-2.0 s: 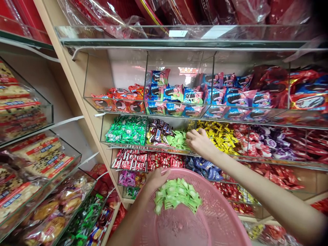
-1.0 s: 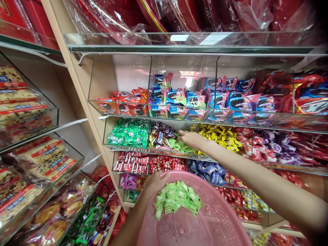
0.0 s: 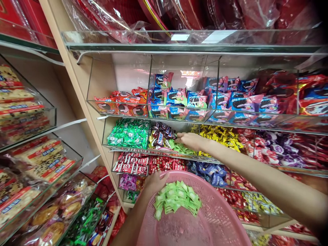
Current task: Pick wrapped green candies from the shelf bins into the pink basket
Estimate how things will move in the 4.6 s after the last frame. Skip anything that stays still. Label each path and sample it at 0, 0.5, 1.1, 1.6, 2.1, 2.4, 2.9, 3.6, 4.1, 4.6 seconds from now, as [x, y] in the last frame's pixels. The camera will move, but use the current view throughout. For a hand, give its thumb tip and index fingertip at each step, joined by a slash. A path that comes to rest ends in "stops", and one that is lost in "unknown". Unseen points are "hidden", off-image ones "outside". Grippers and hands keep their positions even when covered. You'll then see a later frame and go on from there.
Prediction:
right hand: [185, 143]/[177, 144] [181, 147]/[177, 145] [182, 144]/[178, 141] [193, 155]/[183, 148] [190, 157]/[184, 148] [187, 156]/[184, 148] [186, 156]/[183, 147] [185, 153]/[188, 149] stops

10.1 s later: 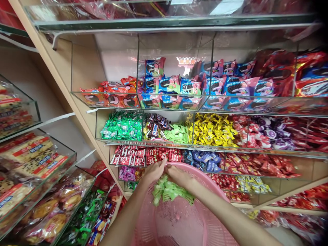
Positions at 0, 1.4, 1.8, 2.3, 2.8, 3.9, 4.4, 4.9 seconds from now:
pink plastic basket: [186, 212] [188, 209] [187, 206] [185, 203] stops
right hand: [169, 179]/[163, 174] [169, 171]/[169, 172] [174, 134]/[173, 133] [177, 136]/[174, 132] [182, 140]/[178, 140] [179, 141]/[178, 137] [167, 136]/[170, 130] [168, 139]/[171, 128]

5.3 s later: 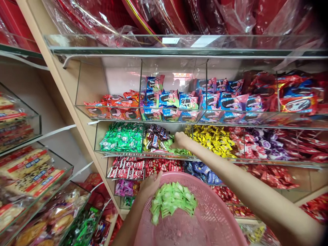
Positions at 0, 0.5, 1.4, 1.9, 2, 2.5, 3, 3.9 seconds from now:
pink plastic basket: [187, 217] [187, 216] [187, 223] [189, 226] [189, 226] [190, 230] [191, 231] [192, 233]
handful of light green wrapped candies: hidden [173, 140] [174, 142] [172, 169] [170, 193] hidden hidden hidden
left hand: [163, 171]/[161, 176] [163, 172]/[161, 177] [161, 172]/[160, 179] [164, 172]/[161, 179] [164, 172]/[162, 181] [166, 175]/[163, 183] [168, 175]/[164, 182] [170, 173]/[166, 184]
right hand: [172, 150]/[175, 141] [173, 149]/[176, 142] [176, 150]/[176, 144] [173, 175]/[171, 170] [173, 203]/[170, 197] [183, 220]/[175, 217] [187, 227]/[175, 207] [187, 214]/[180, 206]

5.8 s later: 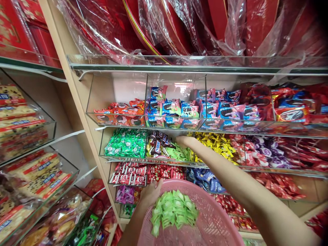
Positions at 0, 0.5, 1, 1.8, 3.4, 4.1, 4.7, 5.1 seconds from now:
pink plastic basket: [188, 221] [192, 223] [192, 223] [191, 224] [195, 236] [195, 240] stops
handful of light green wrapped candies: hidden hidden hidden [178, 146] [183, 195] hidden hidden hidden
left hand: [162, 179]/[160, 187] [167, 178]/[164, 187] [167, 178]/[164, 187] [166, 179]/[162, 187] [168, 179]/[163, 187] [171, 180]/[167, 191] [172, 180]/[168, 187] [172, 181]/[168, 191]

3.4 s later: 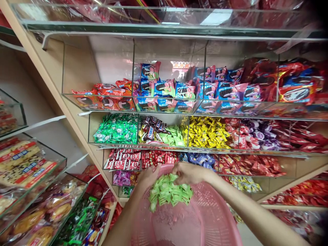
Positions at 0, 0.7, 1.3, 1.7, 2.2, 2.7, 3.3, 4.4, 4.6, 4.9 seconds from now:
right hand: [177, 185]/[182, 183] [187, 204]/[181, 197] [189, 198]/[180, 191] [190, 203]/[180, 186] [186, 198]/[184, 190] [179, 143]/[178, 139] [180, 143]/[179, 141] [163, 141]/[168, 137] [165, 140]/[166, 133] [166, 141]/[165, 135]

